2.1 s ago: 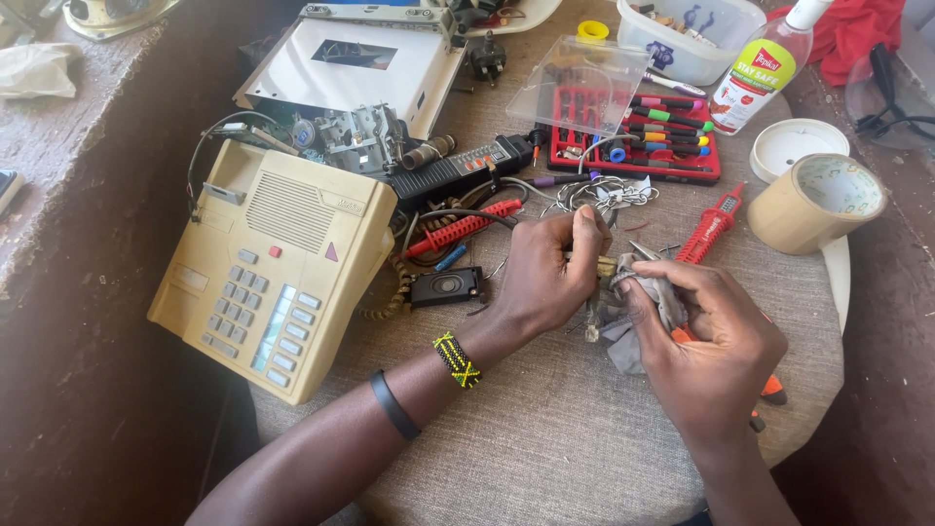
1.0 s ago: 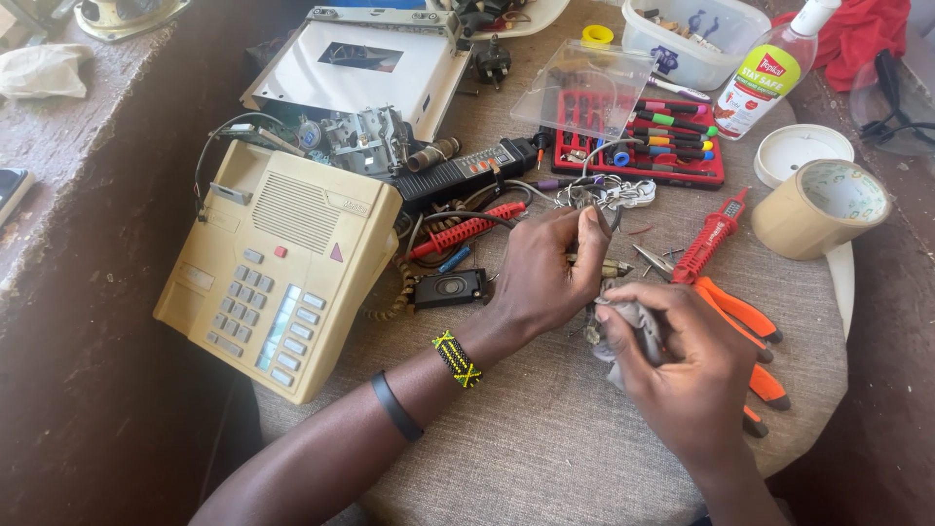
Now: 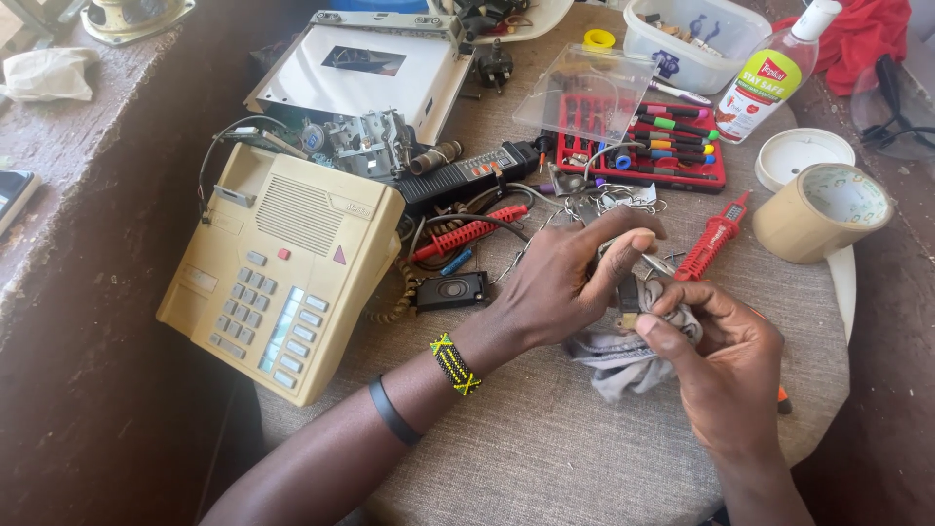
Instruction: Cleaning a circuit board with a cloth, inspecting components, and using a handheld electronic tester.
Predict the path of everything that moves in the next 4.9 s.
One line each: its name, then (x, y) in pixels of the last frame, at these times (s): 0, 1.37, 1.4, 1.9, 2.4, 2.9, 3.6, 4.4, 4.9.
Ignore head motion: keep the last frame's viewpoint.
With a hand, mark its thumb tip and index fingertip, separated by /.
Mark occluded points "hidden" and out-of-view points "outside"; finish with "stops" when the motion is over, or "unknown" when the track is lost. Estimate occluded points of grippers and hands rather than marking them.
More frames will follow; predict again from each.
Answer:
gray cleaning cloth: (621, 358) (627, 360) (629, 358) (625, 354) (626, 354) (634, 355) (631, 353) (675, 292) (646, 280)
clear plastic case lid: (584, 94) (584, 94) (584, 94) (584, 94) (584, 94) (597, 96) (618, 75) (633, 304) (632, 303)
small black speaker module with wires: (625, 289) (563, 268) (563, 268) (563, 268) (563, 268) (563, 268) (563, 268) hidden hidden
left hand: (645, 245)/(659, 239) (314, 94)/(335, 96) (309, 95)/(325, 103) (310, 111)/(338, 139) (404, 62)/(442, 77) (557, 82)/(537, 85) outside/(569, 38) (624, 226)/(578, 245) (630, 218)/(597, 254)
right hand: (643, 320)/(655, 311) (621, 375)/(610, 370) (622, 373)/(611, 370) (618, 373)/(608, 369) (620, 373)/(611, 371) (628, 375)/(618, 373) (629, 373)/(618, 370) (710, 330)/(671, 261) (656, 310)/(686, 239)

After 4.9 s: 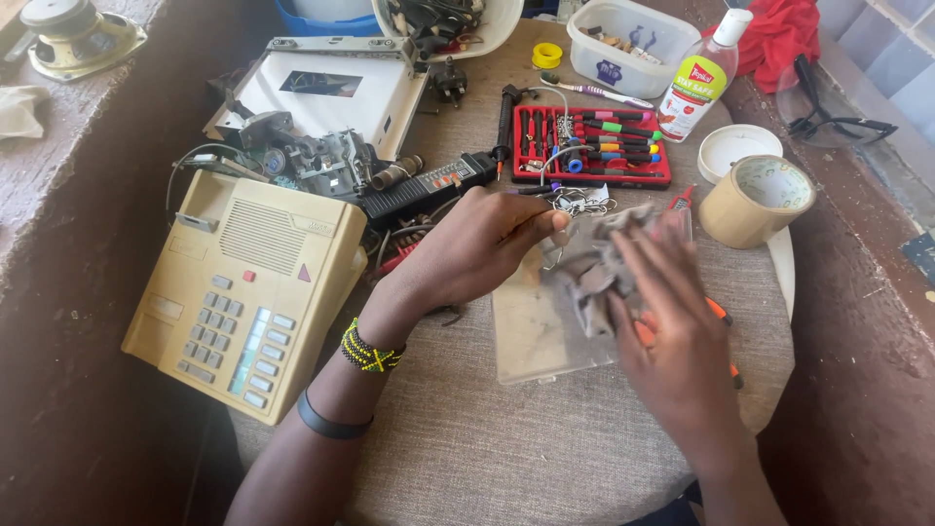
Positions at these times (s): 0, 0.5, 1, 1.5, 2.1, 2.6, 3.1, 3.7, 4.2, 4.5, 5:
gray cleaning cloth: (592, 273) (576, 271) (573, 250) (517, 315) (524, 323) (579, 266) (540, 294) (714, 236) (684, 269) (745, 258) (736, 297)
clear plastic case lid: (584, 297) (586, 288) (587, 281) (606, 277) (599, 275) (580, 280) (585, 253) (596, 300) (591, 361) (616, 348) (616, 311)
left hand: (568, 217)/(546, 252) (563, 200)/(496, 233) (555, 191)/(499, 232) (565, 201)/(508, 237) (567, 191)/(503, 226) (553, 193)/(499, 229) (539, 175)/(492, 215) (570, 228)/(540, 254) (608, 264)/(568, 257) (620, 257)/(577, 245) (616, 225)/(571, 217)
right hand: (603, 300)/(623, 232) (573, 307)/(591, 240) (576, 289)/(580, 226) (542, 324)/(506, 295) (541, 336)/(512, 317) (588, 286)/(585, 258) (549, 312)/(549, 284) (734, 220)/(729, 204) (696, 258)/(662, 229) (757, 234)/(735, 210) (728, 309)/(712, 237)

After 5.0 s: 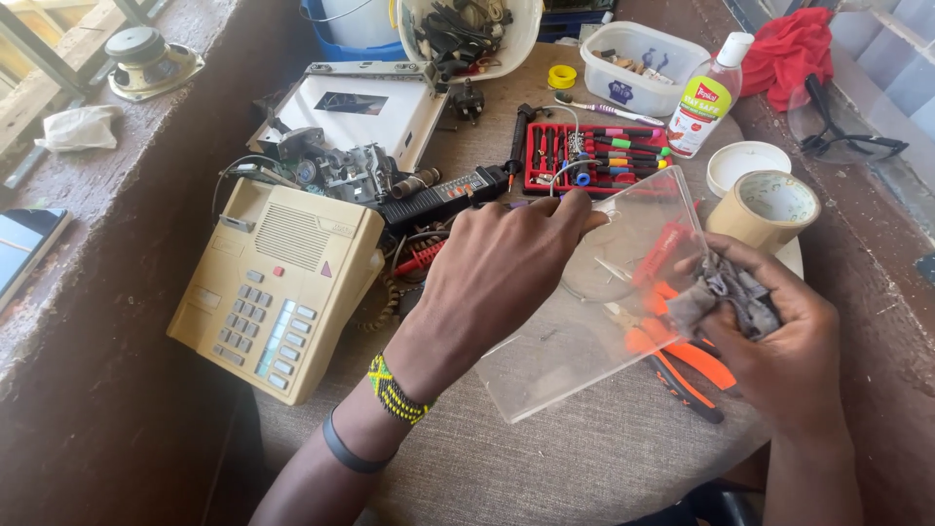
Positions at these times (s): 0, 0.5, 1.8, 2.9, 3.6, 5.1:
gray cleaning cloth: (723, 300) (761, 213) (561, 257) (601, 338) (590, 346) hidden
clear plastic case lid: (592, 300) (641, 206) (547, 196) (379, 24) (351, 96) (343, 108)
black handheld voltage tester: (443, 197) (443, 197) (443, 197) (443, 197) (443, 197) (469, 171)
left hand: (601, 227)/(561, 219) (579, 123)/(567, 160) (582, 188)/(598, 218) (362, 20)/(382, 36) (317, 91)/(331, 87) (480, 181)/(480, 160)
right hand: (715, 311)/(700, 243) (747, 216)/(741, 169) (544, 253)/(549, 160) (626, 317)/(583, 289) (615, 335)/(567, 314) (596, 499)/(530, 482)

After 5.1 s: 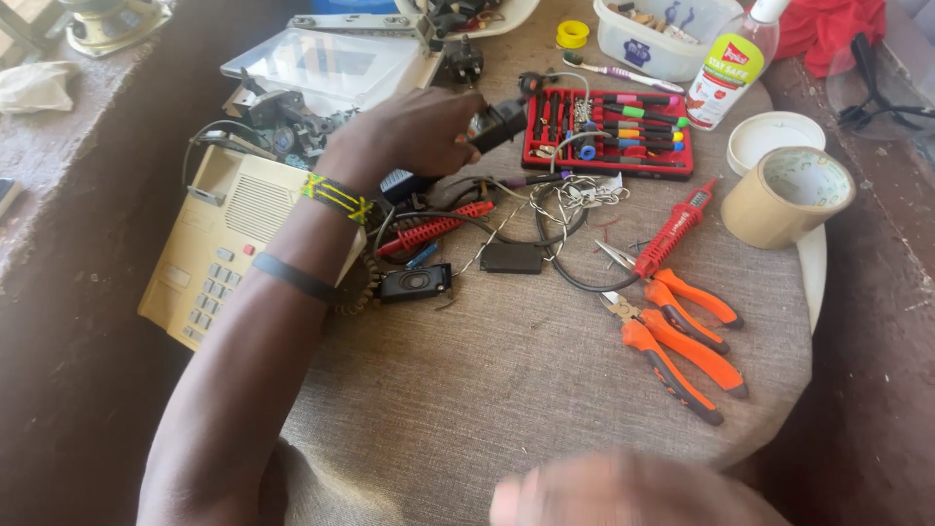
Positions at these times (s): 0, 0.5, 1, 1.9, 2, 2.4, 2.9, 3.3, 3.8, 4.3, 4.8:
gray cleaning cloth: hidden hidden hidden hidden (700, 335) (676, 340) (637, 370) (618, 367) (608, 362) stops
black handheld voltage tester: (456, 146) (530, 131) (585, 171) (665, 274) (653, 280) (629, 300) (583, 356) (568, 357) (560, 352) stops
small black speaker module with wires: (511, 257) (511, 257) (511, 257) (511, 257) (511, 257) (511, 259) (475, 193) (479, 194) (488, 196) (488, 196) (496, 199)
left hand: (467, 158)/(469, 133) (540, 162)/(564, 88) (553, 205)/(603, 146) (529, 257)/(540, 232) (506, 275)/(529, 235) (514, 294)/(513, 243) (467, 181)/(486, 162) (473, 190)/(479, 175) (486, 196)/(487, 184) (482, 196)/(478, 184) (486, 202)/(487, 189)

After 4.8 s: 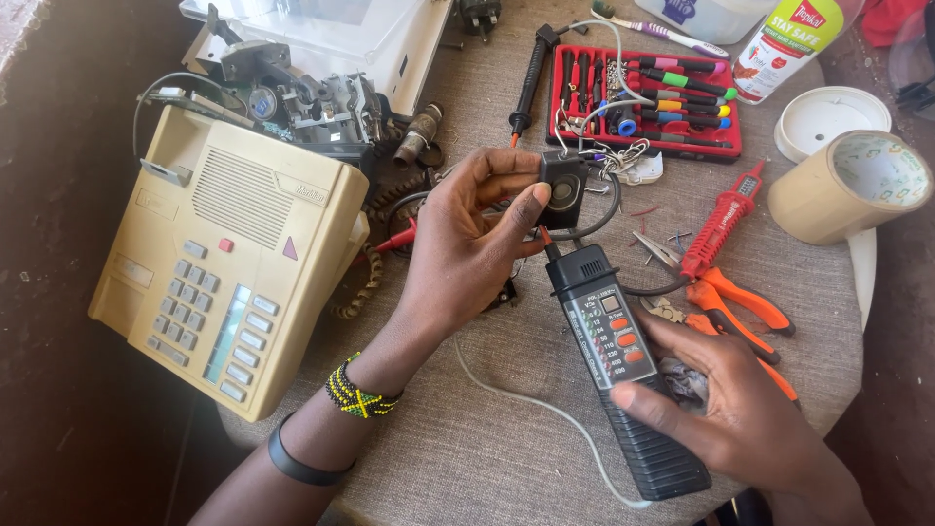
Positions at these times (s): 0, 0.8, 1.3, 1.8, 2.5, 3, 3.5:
gray cleaning cloth: (684, 386) (685, 387) (699, 391) (688, 376) (686, 362) (694, 366) (756, 358)
black handheld voltage tester: (625, 368) (623, 370) (636, 372) (622, 357) (618, 346) (630, 352) (686, 317)
small black speaker module with wires: (561, 191) (560, 190) (533, 171) (524, 163) (535, 178) (543, 183) (497, 124)
left hand: (544, 193)/(541, 174) (543, 193)/(538, 172) (518, 175)/(514, 152) (511, 167)/(507, 146) (521, 175)/(520, 159) (531, 186)/(531, 166) (483, 133)/(474, 102)
right hand: (615, 391)/(599, 314) (624, 378)/(592, 320) (640, 387)/(615, 325) (624, 370)/(599, 305) (616, 356)/(594, 294) (629, 360)/(605, 302) (698, 330)/(663, 299)

